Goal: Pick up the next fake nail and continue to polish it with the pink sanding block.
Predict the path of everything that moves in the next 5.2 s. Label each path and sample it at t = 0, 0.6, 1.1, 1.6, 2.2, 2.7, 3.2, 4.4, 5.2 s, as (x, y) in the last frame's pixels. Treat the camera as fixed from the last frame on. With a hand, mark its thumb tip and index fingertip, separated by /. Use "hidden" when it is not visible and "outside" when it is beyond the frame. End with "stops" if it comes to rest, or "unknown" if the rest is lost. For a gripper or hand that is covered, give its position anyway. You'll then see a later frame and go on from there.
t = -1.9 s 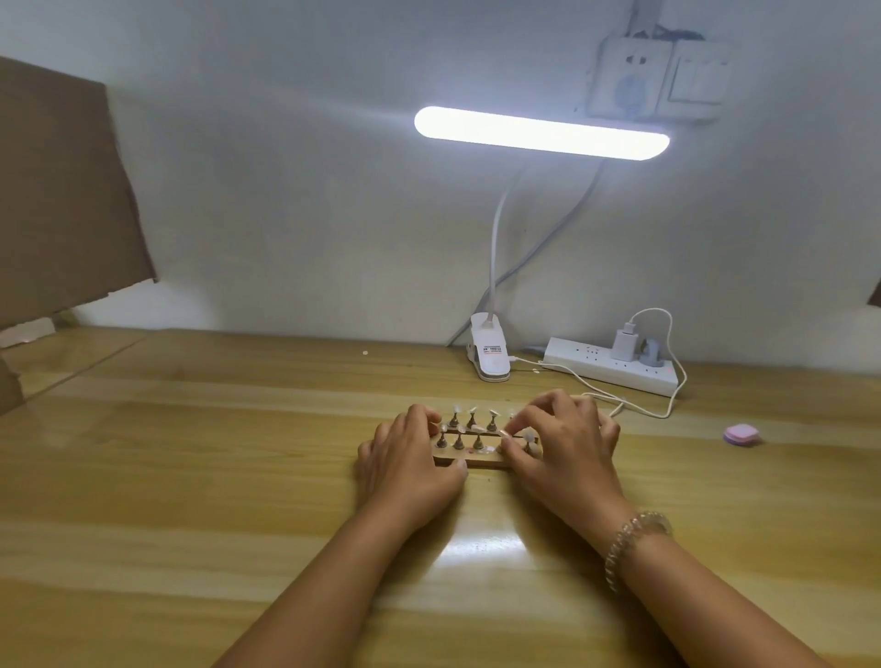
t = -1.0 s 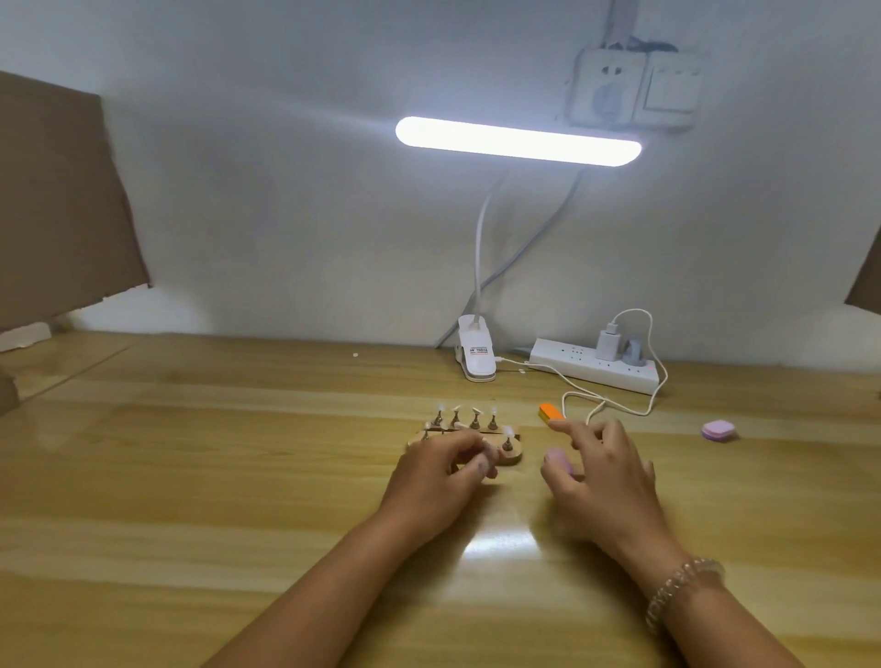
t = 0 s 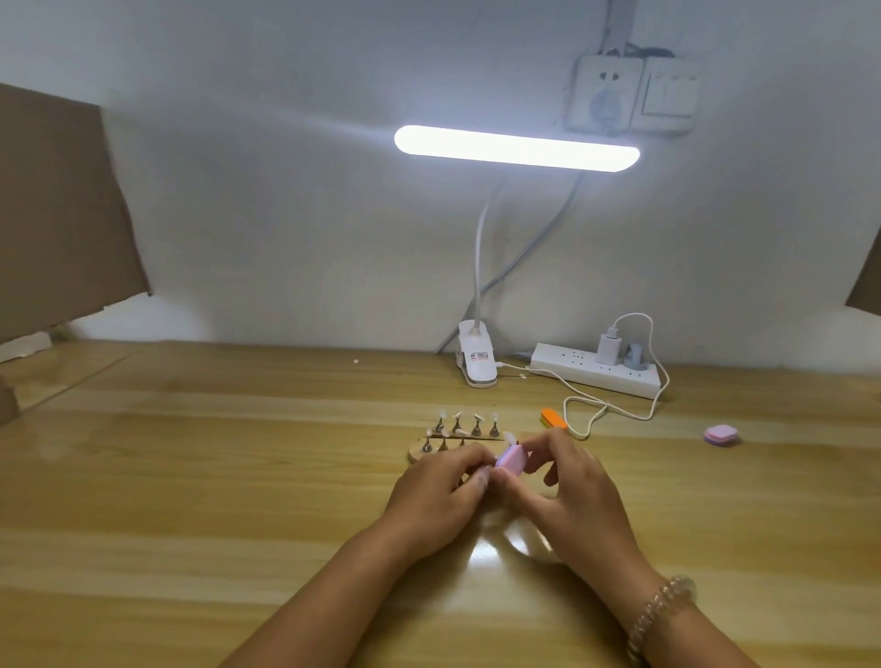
pink sanding block: (511, 460) (502, 469) (502, 469) (498, 470) (517, 457) (552, 440) (517, 456) (517, 456) (497, 483)
right hand: (494, 479)/(519, 462) (487, 480)/(512, 468) (483, 482)/(518, 468) (481, 485)/(503, 462) (493, 473)/(526, 463) (532, 444)/(557, 435) (502, 464)/(518, 452) (495, 473)/(525, 463) (482, 505)/(508, 476)

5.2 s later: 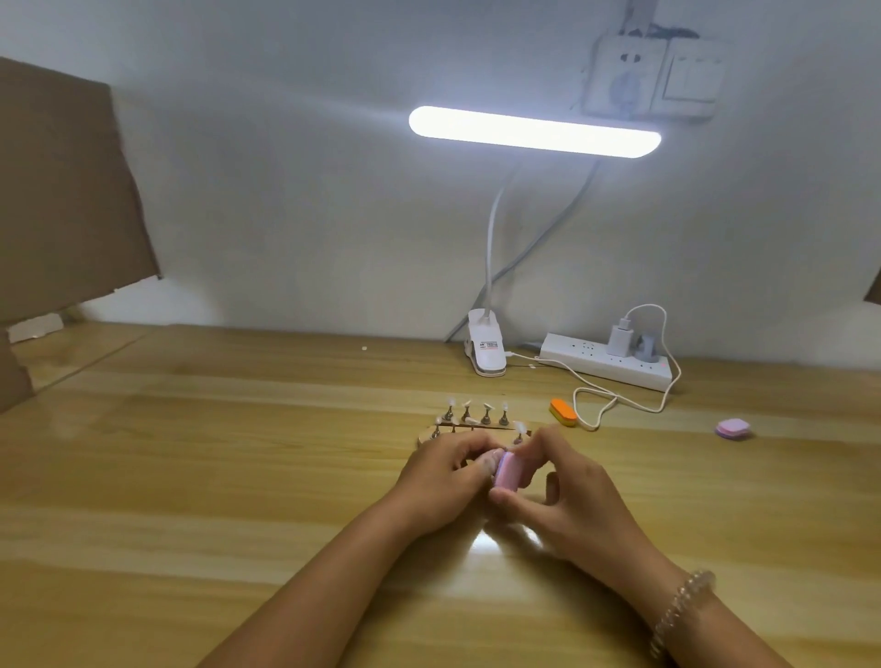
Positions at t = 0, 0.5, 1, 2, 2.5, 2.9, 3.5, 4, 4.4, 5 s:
pink sanding block: (508, 471) (513, 455) (522, 450) (510, 459) (515, 458) (517, 457) (517, 449) (518, 450) (517, 451) (529, 444)
left hand: (498, 452)/(514, 470) (497, 455)/(512, 472) (503, 454)/(518, 467) (508, 472)/(518, 470) (501, 465)/(508, 466) (503, 464)/(510, 465) (498, 459)/(518, 457) (505, 462)/(517, 465) (502, 462)/(517, 468) (502, 454)/(512, 469)
right hand: (492, 492)/(518, 464) (500, 471)/(524, 456) (504, 464)/(525, 453) (497, 472)/(523, 461) (499, 467)/(532, 459) (500, 467)/(532, 458) (499, 466)/(530, 454) (505, 465)/(524, 453) (503, 470)/(524, 452) (509, 457)/(527, 444)

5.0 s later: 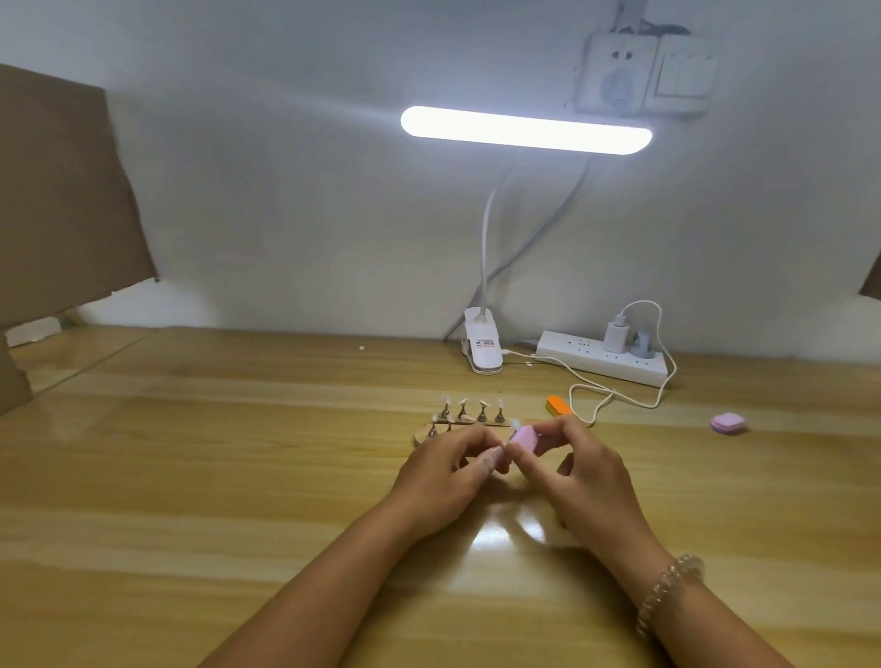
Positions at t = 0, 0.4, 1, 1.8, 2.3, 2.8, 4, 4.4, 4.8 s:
pink sanding block: (523, 441) (505, 458) (522, 441) (534, 436) (521, 442) (523, 442) (511, 449) (516, 441) (503, 457)
right hand: (504, 454)/(522, 440) (487, 476)/(514, 456) (500, 465)/(526, 444) (516, 445)/(539, 438) (503, 454)/(524, 448) (504, 453)/(524, 448) (494, 463)/(526, 453) (499, 459)/(525, 443) (490, 472)/(515, 453)

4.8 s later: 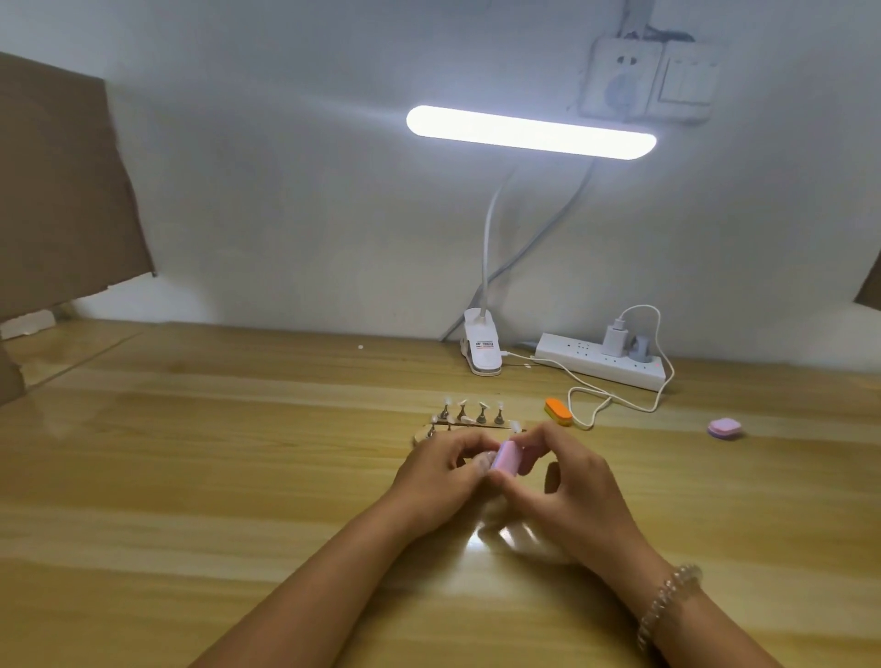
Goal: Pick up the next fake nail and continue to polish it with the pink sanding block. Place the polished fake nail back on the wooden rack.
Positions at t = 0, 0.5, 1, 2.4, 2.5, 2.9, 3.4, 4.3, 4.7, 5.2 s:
pink sanding block: (505, 459) (561, 467) (555, 471) (555, 471) (555, 471) (555, 471) (555, 471) (508, 457) (501, 465) (505, 464)
fake nail on metal stand: hidden hidden hidden (478, 452) (478, 451) (497, 460) (486, 448) (488, 466) hidden hidden
wooden nail rack: (421, 439) (421, 439) (421, 439) (488, 454) (488, 453) (479, 452) (496, 447) stops
left hand: (490, 455)/(515, 457) (489, 440)/(505, 446) (495, 443)/(507, 444) (485, 472)/(473, 430) (486, 473)/(473, 431) (468, 448)/(446, 410) (492, 456)/(484, 460) (495, 467)/(508, 467) (495, 474)/(511, 475) (496, 465)/(512, 468)
right hand: (491, 473)/(516, 455) (540, 466)/(565, 452) (508, 459)/(505, 433) (498, 461)/(506, 448) (501, 458)/(510, 452) (506, 463)/(512, 458) (536, 452)/(547, 428) (495, 473)/(513, 462) (488, 480)/(507, 465) (490, 478)/(510, 467)

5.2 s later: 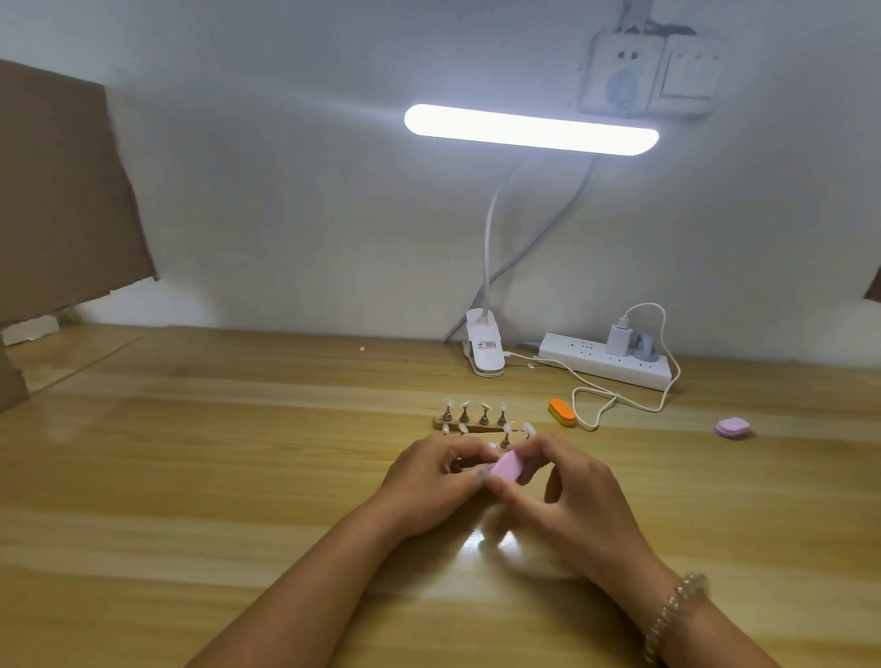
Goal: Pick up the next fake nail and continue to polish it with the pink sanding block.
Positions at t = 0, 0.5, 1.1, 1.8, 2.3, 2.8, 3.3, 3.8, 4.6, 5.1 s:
pink sanding block: (507, 467) (497, 466) (505, 455) (511, 459) (506, 462) (519, 448) (498, 462) (500, 464) stops
right hand: (492, 481)/(512, 469) (486, 487)/(498, 458) (492, 476)/(503, 444) (502, 482)/(502, 441) (490, 488)/(503, 447) (502, 473)/(510, 430) (491, 490)/(492, 437) (491, 491)/(491, 442) (493, 476)/(493, 448) (490, 481)/(510, 463)

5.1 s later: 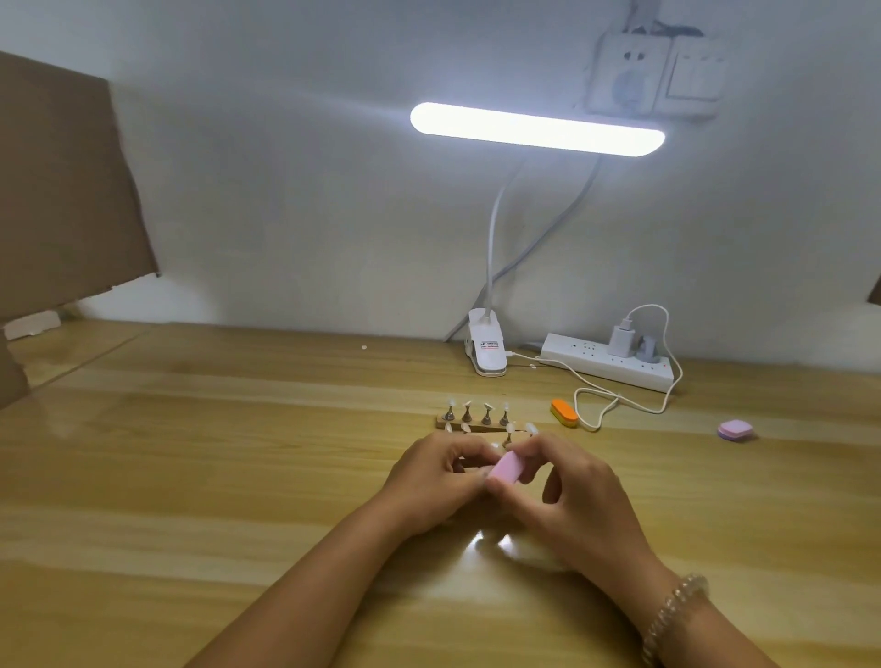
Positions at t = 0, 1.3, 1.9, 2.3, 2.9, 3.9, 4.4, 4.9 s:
pink sanding block: (507, 468) (509, 453) (529, 452) (509, 453) (521, 446) (527, 451) (517, 448) (515, 450)
fake nail on metal stand: hidden hidden (507, 470) (504, 465) (500, 457) (507, 470) (498, 454) hidden
right hand: (493, 481)/(513, 464) (500, 469)/(506, 440) (508, 463)/(524, 456) (497, 469)/(507, 444) (502, 471)/(514, 441) (506, 463)/(521, 454) (508, 460)/(511, 443) (501, 464)/(509, 445)

